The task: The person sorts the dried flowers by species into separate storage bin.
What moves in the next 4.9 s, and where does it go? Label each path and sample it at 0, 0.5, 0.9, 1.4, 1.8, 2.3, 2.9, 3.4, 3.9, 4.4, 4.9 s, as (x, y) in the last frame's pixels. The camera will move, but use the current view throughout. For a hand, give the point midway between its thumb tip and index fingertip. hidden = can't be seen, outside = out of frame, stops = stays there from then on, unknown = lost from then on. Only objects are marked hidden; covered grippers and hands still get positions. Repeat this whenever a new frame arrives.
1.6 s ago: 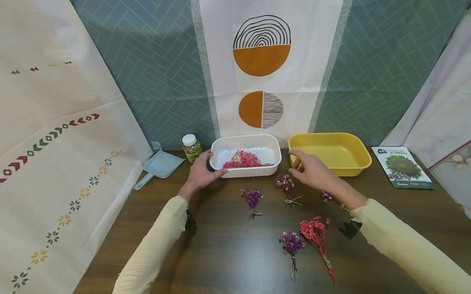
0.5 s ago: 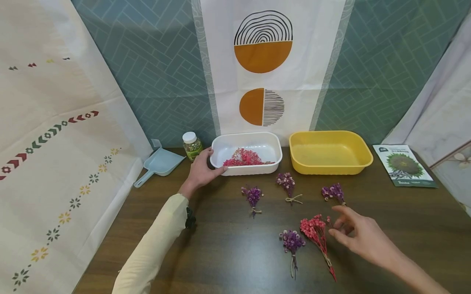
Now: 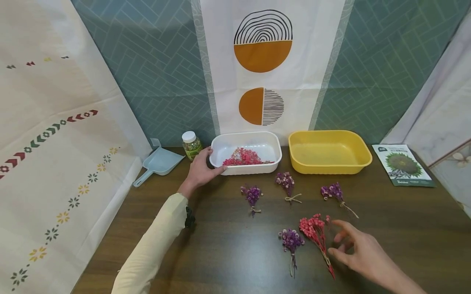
red dried flower bunch: (316, 234) (316, 234) (317, 234) (316, 234) (316, 232) (316, 228) (314, 214) (307, 197) (291, 177) (283, 164) (272, 150)
right hand: (328, 238) (322, 240) (320, 242) (321, 245) (322, 244) (322, 239) (320, 223) (312, 206) (298, 183) (288, 168) (276, 156)

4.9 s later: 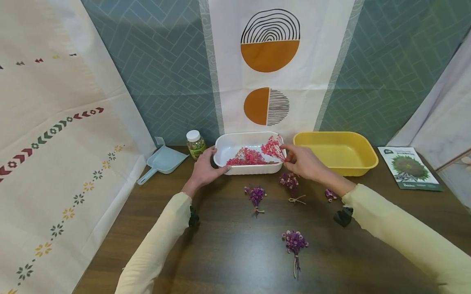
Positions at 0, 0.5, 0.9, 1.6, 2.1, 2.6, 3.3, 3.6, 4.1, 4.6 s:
red dried flower bunch: (277, 150) (267, 143) (260, 141) (255, 149) stops
right hand: (280, 156) (271, 147) (264, 144) (259, 148) (262, 147) (282, 146) (319, 146) (345, 147) (371, 155) (363, 155)

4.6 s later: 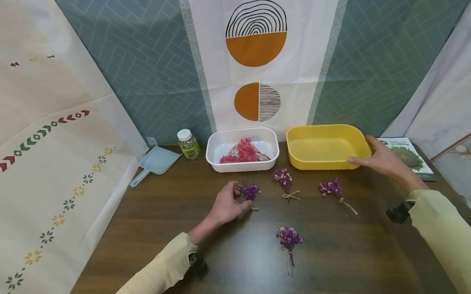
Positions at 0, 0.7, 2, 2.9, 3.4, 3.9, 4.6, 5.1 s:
purple dried flower bunch: (250, 194) (250, 194) (253, 192) (286, 167) (302, 155) (307, 145) (316, 141) (308, 150)
left hand: (243, 194) (248, 193) (250, 192) (284, 165) (300, 153) (305, 143) (311, 140) (302, 149)

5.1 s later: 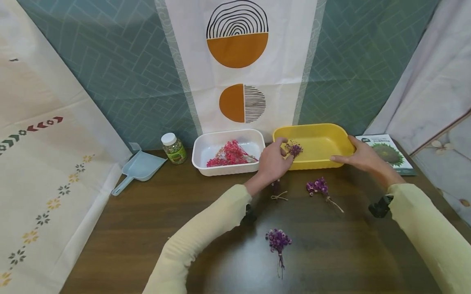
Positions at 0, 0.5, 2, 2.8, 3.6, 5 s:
purple dried flower bunch: (276, 185) (276, 185) (277, 183) (285, 177) (299, 155) (308, 138)
left hand: (287, 149) (271, 187) (274, 185) (281, 180) (296, 158) (303, 140)

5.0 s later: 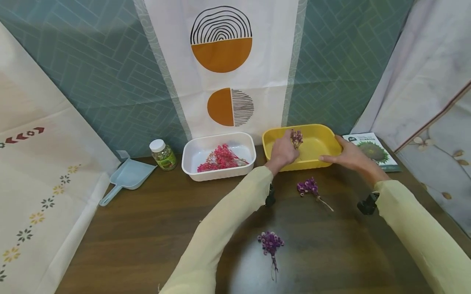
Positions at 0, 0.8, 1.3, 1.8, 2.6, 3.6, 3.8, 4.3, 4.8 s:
purple dried flower bunch: (311, 189) (311, 189) (311, 189) (316, 189) (315, 190) (314, 186) (313, 184) (307, 169) (306, 151)
left hand: (292, 141) (309, 180) (313, 186) (314, 188) (313, 188) (310, 187) (309, 185) (304, 170) (303, 151)

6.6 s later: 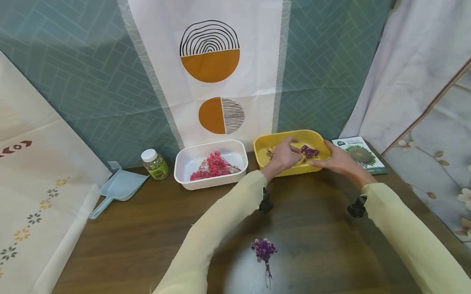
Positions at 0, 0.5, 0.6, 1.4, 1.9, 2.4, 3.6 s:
left hand: (298, 149) (294, 157) (291, 162) (262, 208) (257, 233) (262, 245) (262, 248)

